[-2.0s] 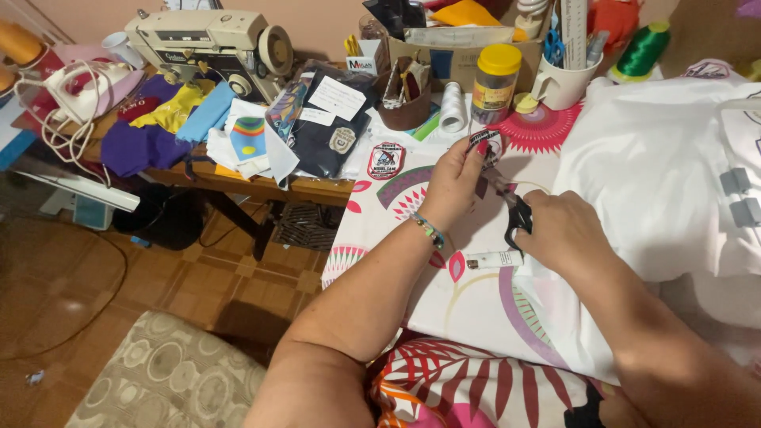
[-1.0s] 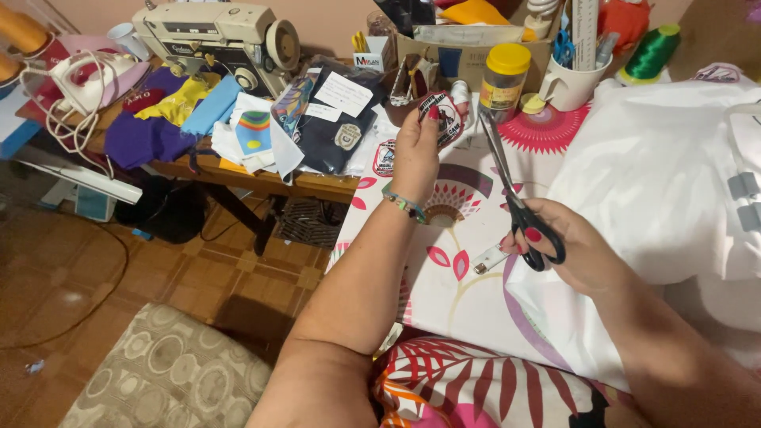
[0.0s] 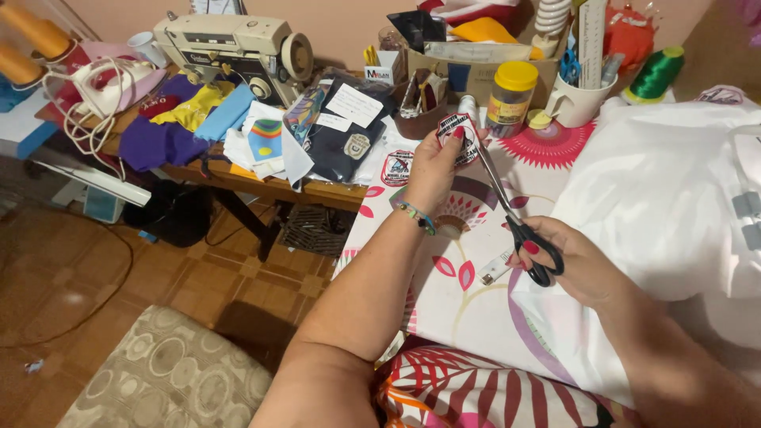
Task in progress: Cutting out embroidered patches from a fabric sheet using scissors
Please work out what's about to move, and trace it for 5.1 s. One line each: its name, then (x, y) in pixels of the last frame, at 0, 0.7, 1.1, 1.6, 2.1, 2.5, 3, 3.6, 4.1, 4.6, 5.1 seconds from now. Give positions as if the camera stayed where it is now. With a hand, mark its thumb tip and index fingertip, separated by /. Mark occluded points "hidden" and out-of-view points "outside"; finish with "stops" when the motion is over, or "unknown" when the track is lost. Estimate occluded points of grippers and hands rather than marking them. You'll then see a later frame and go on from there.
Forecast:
black-handled scissors: (510, 216) (513, 218) (515, 213) (517, 213) (526, 211) (495, 215) (488, 218) stops
white lighter: (497, 269) (497, 269) (497, 269) (497, 269) (497, 269) (497, 269) (500, 267) (506, 218) (554, 207) (566, 209) (561, 209)
red-bordered embroidered patch: (459, 140) (467, 141) (467, 141) (468, 143) (466, 140) (471, 133) (490, 142) (506, 157) (533, 173) (547, 181) (548, 184)
left hand: (460, 130)/(467, 124) (473, 133)/(480, 133) (476, 134)/(481, 136) (469, 136)/(476, 142) (467, 131)/(477, 134) (469, 127)/(481, 124) (489, 143)/(500, 140) (501, 160)/(511, 151) (538, 176)/(556, 180) (549, 182)/(561, 194) (556, 189)/(565, 203)
right hand: (526, 247)/(513, 230) (525, 249)/(518, 229) (519, 253)/(520, 220) (523, 252)/(526, 220) (522, 244)/(530, 212) (518, 237)/(514, 205) (515, 274)/(494, 261) (503, 238)/(502, 210) (558, 181)/(534, 194) (560, 177)/(541, 212) (555, 186)/(536, 211)

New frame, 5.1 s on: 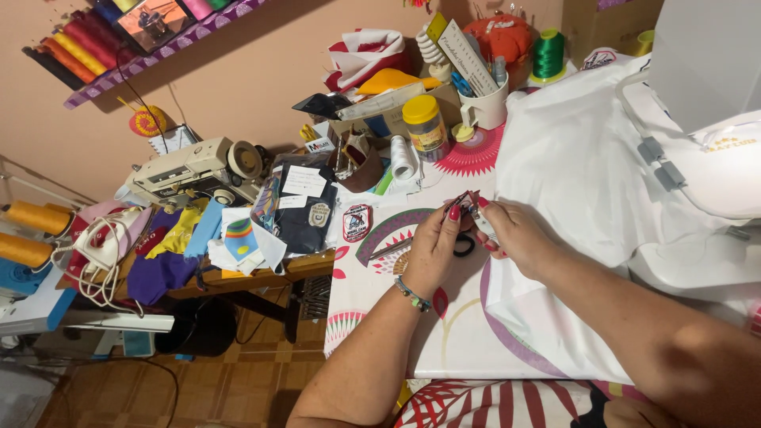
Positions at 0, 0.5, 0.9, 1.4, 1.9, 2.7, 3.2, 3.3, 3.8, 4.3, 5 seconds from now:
white lighter: (484, 224) (486, 224) (486, 225) (490, 217) (485, 226) (495, 209) (494, 212) (494, 212) (492, 213) (491, 216) (501, 208)
left hand: (469, 209)/(486, 216) (467, 208)/(483, 219) (462, 211)/(478, 220) (431, 204)/(449, 205) (456, 210)/(471, 218) (443, 197)/(461, 203) (437, 195)/(455, 201) (434, 201)/(448, 206) (432, 199)/(447, 206) (408, 189)/(449, 193) (450, 199)/(452, 206)
right hand: (480, 200)/(476, 227) (485, 199)/(479, 227) (485, 199)/(478, 229) (490, 185)/(478, 227) (482, 204)/(476, 215) (481, 195)/(477, 221) (472, 212)/(474, 220) (472, 213)/(474, 219) (468, 216)/(474, 221) (467, 218)/(482, 231) (475, 206)/(485, 223)

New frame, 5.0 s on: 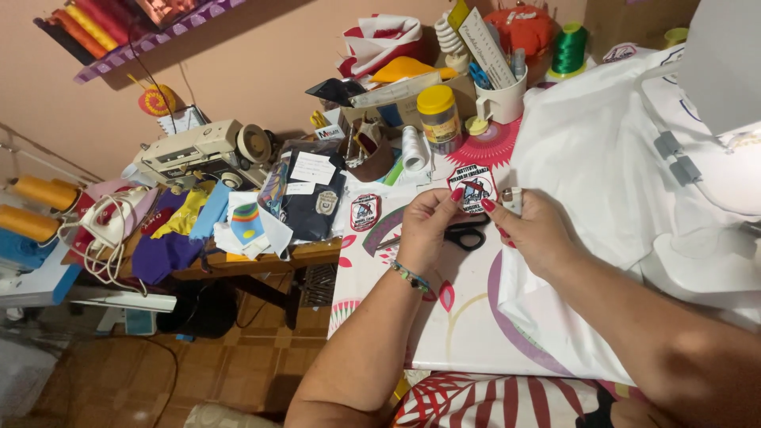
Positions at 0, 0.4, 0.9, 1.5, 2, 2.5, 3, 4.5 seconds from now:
white lighter: (512, 202) (511, 202) (474, 231) (462, 277) stops
red-bordered embroidered patch: (473, 189) (473, 190) (438, 184) (455, 200) (489, 214) (499, 214) (495, 209) (377, 187)
left hand: (461, 191)/(462, 198) (458, 189)/(464, 196) (431, 183)/(431, 184) (454, 197)/(449, 198) (486, 219)/(480, 221) (494, 222)/(494, 219) (487, 215)/(482, 217) (372, 184)/(366, 182)
right hand: (486, 199)/(495, 217) (484, 199)/(496, 217) (470, 249)/(468, 238) (479, 216)/(494, 197) (497, 199)/(502, 206) (501, 198)/(509, 204) (502, 198)/(508, 204) (489, 212)/(487, 194)

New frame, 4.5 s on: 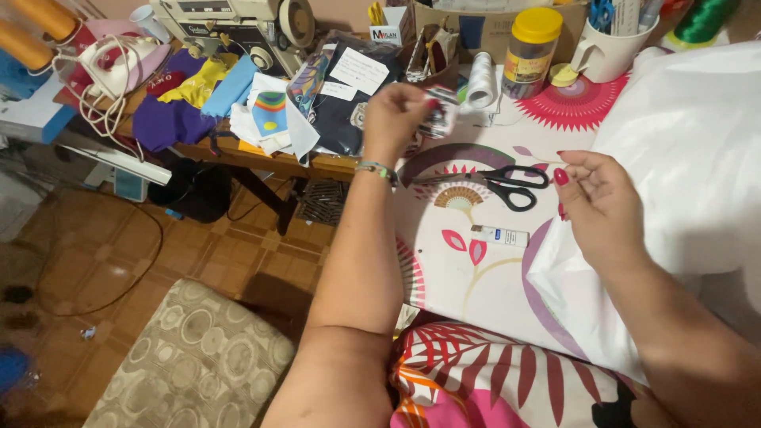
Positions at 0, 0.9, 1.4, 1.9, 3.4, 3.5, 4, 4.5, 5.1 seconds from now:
black-handled scissors: (485, 180) (482, 178) (493, 191) (494, 189) (516, 165) stops
red-bordered embroidered patch: (438, 113) (471, 146) stops
red-bordered embroidered patch: hidden hidden (409, 134) (407, 133) (449, 79) (450, 80) (460, 83) (466, 81) (463, 88)
left hand: (433, 107)/(427, 103) (421, 116)/(413, 111) (412, 134)/(388, 123) (403, 130)/(390, 125) (440, 84)/(453, 83) (442, 85)/(457, 77) (451, 88)/(461, 63) (455, 92)/(463, 65) (455, 91)/(466, 72)
right hand: (560, 177)/(565, 157) (530, 196)/(518, 188) (532, 220)/(522, 201) (535, 220)/(523, 195) (523, 213)/(523, 172) (521, 222)/(523, 175) (522, 222)/(517, 182) (523, 221)/(516, 185) (523, 212)/(521, 178)

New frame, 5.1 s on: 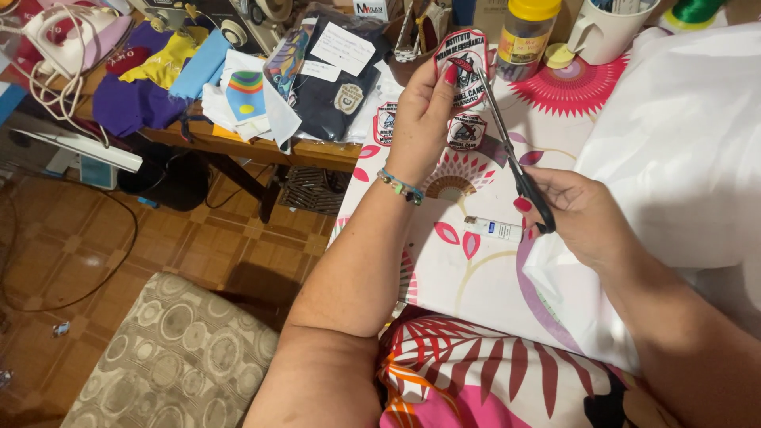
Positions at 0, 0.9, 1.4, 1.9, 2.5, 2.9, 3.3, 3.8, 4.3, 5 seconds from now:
black-handled scissors: (514, 160) (490, 177) (529, 190) stops
white lighter: (493, 228) (493, 228) (517, 192) (573, 182) (554, 189) (570, 184) (568, 183) (571, 183) (525, 201) (490, 239)
red-bordered embroidered patch: (463, 70) (487, 75) (535, 103) (610, 136) (604, 128) (627, 138) (629, 139) (629, 140) (488, 84) (394, 114)
left hand: (453, 73)/(465, 52) (467, 85)/(477, 58) (502, 116)/(518, 104) (547, 153)/(567, 119) (538, 146)/(553, 114) (552, 156)/(576, 124) (554, 160)/(577, 128) (554, 162)/(577, 130) (445, 84)/(451, 92) (375, 97)/(370, 93)
right hand: (521, 203)/(520, 168) (513, 208)/(501, 194) (517, 212)/(514, 188) (577, 148)/(556, 178) (558, 161)/(535, 167) (571, 154)/(555, 173) (573, 157)/(567, 176) (574, 155)/(569, 177) (512, 215)/(513, 192) (483, 255)/(474, 233)

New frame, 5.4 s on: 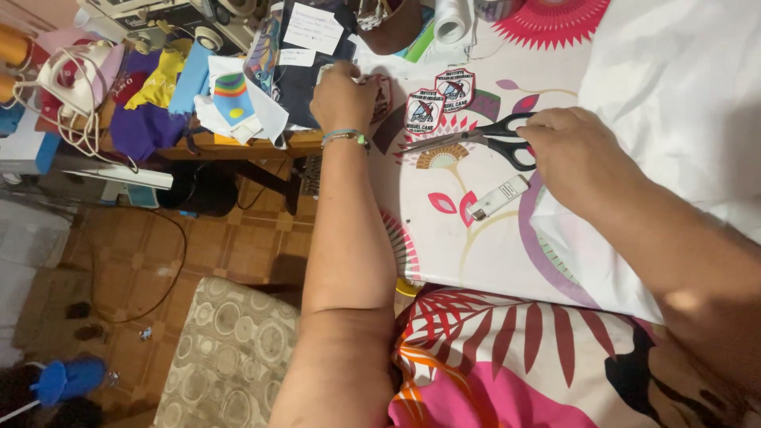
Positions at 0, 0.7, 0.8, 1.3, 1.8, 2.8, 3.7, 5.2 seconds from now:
black-handled scissors: (478, 136) (490, 143) (494, 140) (491, 145) (492, 123) (488, 127) (536, 102) (503, 61)
white lighter: (497, 199) (497, 199) (497, 199) (497, 199) (497, 199) (497, 199) (497, 199) (543, 130)
red-bordered embroidered patch: (378, 97) (392, 82) (406, 66) (406, 37) (390, 29) (404, 28) (428, 35) (535, 85)
left hand: (372, 75)/(360, 75) (397, 68)/(389, 73) (412, 58)/(414, 51) (393, 39)/(405, 8) (379, 35)/outside (398, 40)/(402, 1) (425, 47)/(430, 11) (513, 95)/(535, 62)
right hand: (541, 146)/(520, 132) (545, 167)/(520, 142) (542, 169)/(521, 146) (554, 165)/(513, 119) (515, 183)/(499, 143) (513, 178)/(497, 151) (552, 142)/(564, 121) (541, 88)/(526, 128)

